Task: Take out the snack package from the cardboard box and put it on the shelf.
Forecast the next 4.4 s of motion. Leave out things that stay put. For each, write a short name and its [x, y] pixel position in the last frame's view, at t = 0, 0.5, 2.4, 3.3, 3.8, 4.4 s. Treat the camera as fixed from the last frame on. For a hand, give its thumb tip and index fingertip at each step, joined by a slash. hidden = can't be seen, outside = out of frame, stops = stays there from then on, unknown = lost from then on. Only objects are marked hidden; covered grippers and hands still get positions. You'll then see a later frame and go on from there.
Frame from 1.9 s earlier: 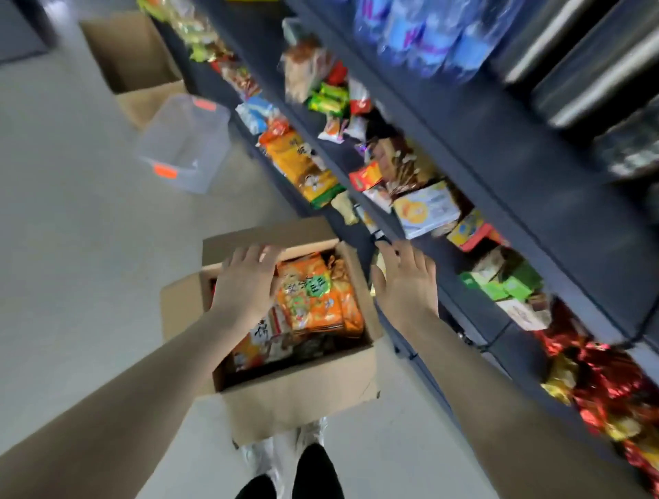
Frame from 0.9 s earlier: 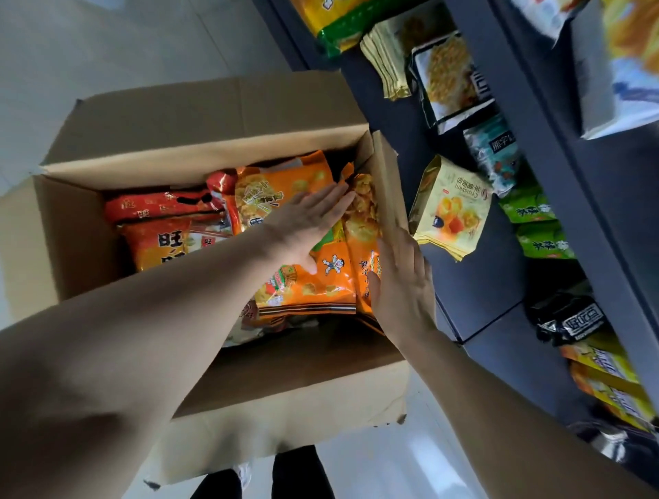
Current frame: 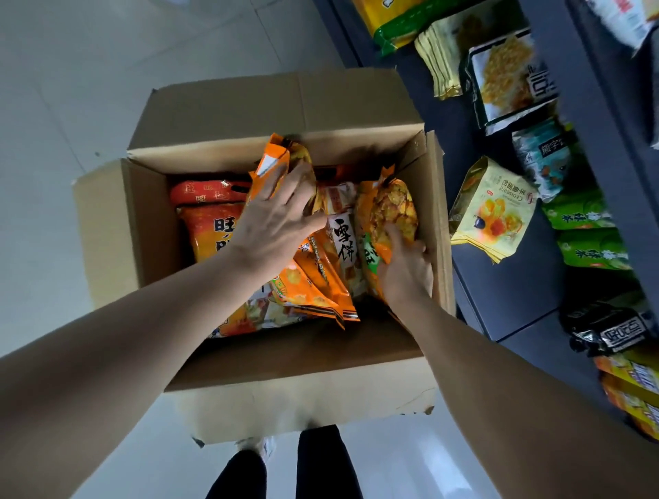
orange rice puff snack bag: [299, 237] [261, 293] hidden hidden hidden hidden
orange rice puff snack bag: [386, 231] [402, 239] hidden hidden hidden hidden
left hand: [288, 239]/[309, 221] [253, 293]/[256, 249] unknown
right hand: [382, 263]/[385, 223] [434, 272]/[427, 227] unknown

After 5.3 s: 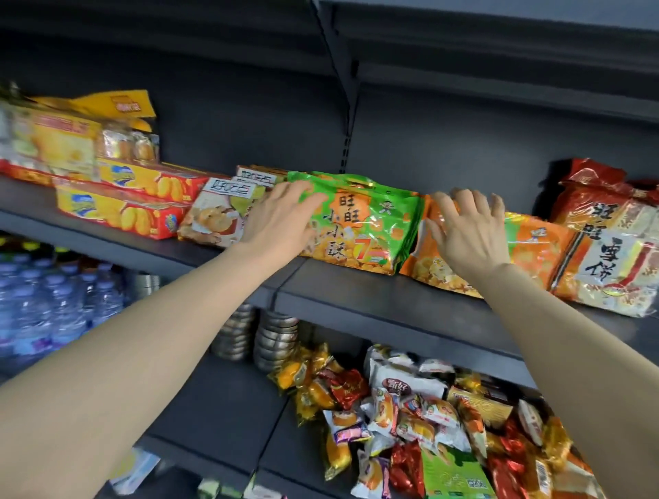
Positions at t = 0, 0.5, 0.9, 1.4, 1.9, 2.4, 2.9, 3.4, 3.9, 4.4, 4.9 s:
left hand: [312, 229]/[323, 192] outside outside outside outside outside outside outside outside outside outside
right hand: [432, 219]/[443, 200] [159, 301]/[172, 278] outside/[1, 473] outside outside outside outside outside outside outside outside

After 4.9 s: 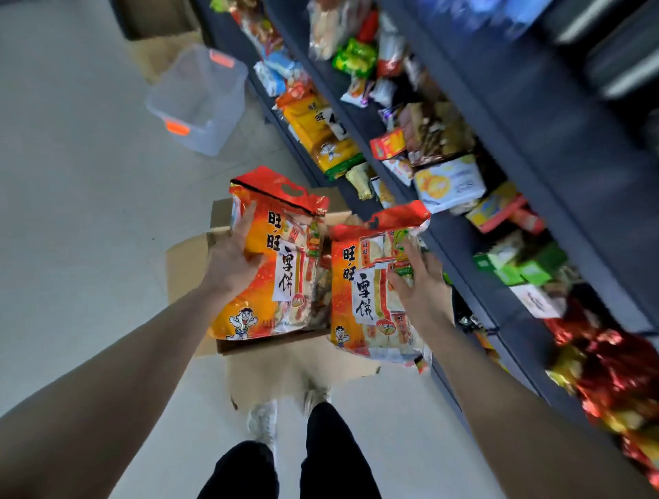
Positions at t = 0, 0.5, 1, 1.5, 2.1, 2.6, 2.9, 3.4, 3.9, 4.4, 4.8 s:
large red snow cracker bag: [379, 288] [649, 394] hidden hidden hidden hidden hidden hidden hidden hidden hidden
large red snow cracker bag: [273, 259] [472, 252] hidden hidden hidden hidden hidden hidden hidden hidden hidden
left hand: [266, 255]/[250, 197] [447, 220]/[558, 109] unknown
right hand: [393, 272]/[402, 240] outside unknown

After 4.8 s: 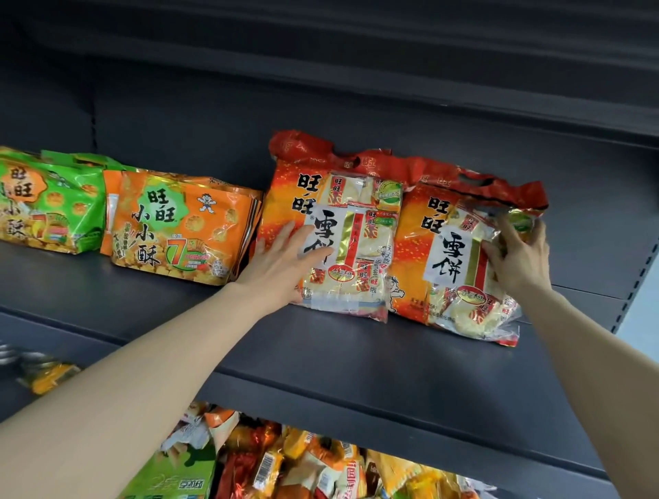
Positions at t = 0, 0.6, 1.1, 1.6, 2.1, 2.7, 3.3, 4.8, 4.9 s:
large red snow cracker bag: [463, 255] [463, 254] [409, 263] hidden hidden hidden hidden hidden hidden
left hand: [296, 294]/[326, 242] [286, 285]/[325, 245] [88, 288]/[96, 241] outside outside outside outside outside outside
right hand: [484, 242]/[496, 216] [455, 242]/[467, 216] [227, 264]/[242, 236] outside outside outside outside outside outside

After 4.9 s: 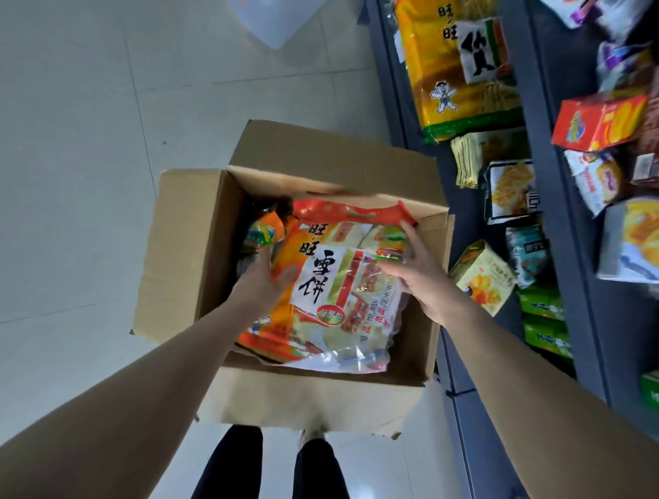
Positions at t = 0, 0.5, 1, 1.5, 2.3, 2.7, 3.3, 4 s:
large red snow cracker bag: [329, 288] [278, 263] [273, 243] [268, 244] [299, 311] outside hidden hidden
large red snow cracker bag: hidden [345, 296] [345, 296] [343, 304] [404, 333] [522, 482] hidden hidden
open cardboard box: [314, 278] [314, 278] [314, 278] [327, 275] [306, 291] [306, 291] [306, 291] hidden
left hand: [297, 265]/[269, 242] [282, 276]/[253, 235] [279, 259]/[248, 219] [269, 253]/[242, 213] [298, 303]/[255, 247] [313, 445]/[304, 335] unknown
right hand: [378, 265]/[391, 219] [368, 284]/[374, 254] [352, 279]/[362, 256] [353, 285]/[364, 259] [417, 344]/[441, 308] outside/[658, 449] unknown

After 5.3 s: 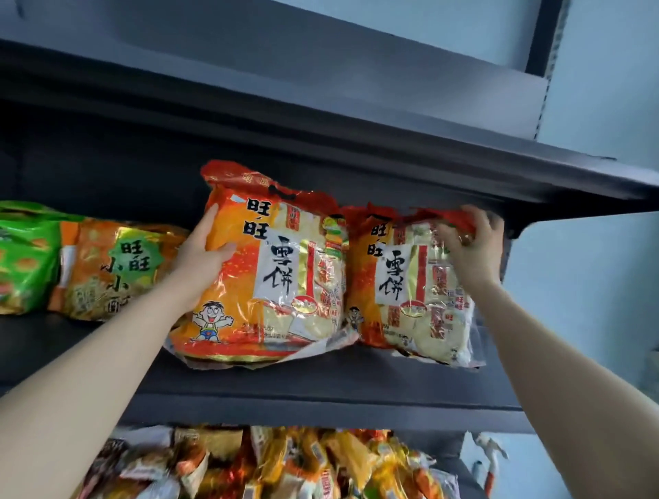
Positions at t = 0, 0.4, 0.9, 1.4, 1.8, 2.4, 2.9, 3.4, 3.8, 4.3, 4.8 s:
large red snow cracker bag: [266, 270] [275, 281] [276, 280] [287, 279] [285, 274] [289, 266] [289, 266] hidden hidden hidden hidden
large red snow cracker bag: [414, 286] [420, 289] [420, 278] [422, 278] [422, 278] [427, 277] hidden hidden hidden hidden hidden
left hand: [235, 242]/[215, 202] [267, 259]/[254, 220] [275, 266]/[264, 224] [339, 329]/[333, 262] [326, 323]/[324, 266] [261, 318]/[258, 277] outside unknown
right hand: [439, 227]/[459, 209] [395, 343]/[407, 276] [384, 317]/[384, 275] [388, 322]/[391, 269] [384, 316]/[388, 266] [344, 290]/[344, 266] [27, 357]/[31, 314] outside unknown

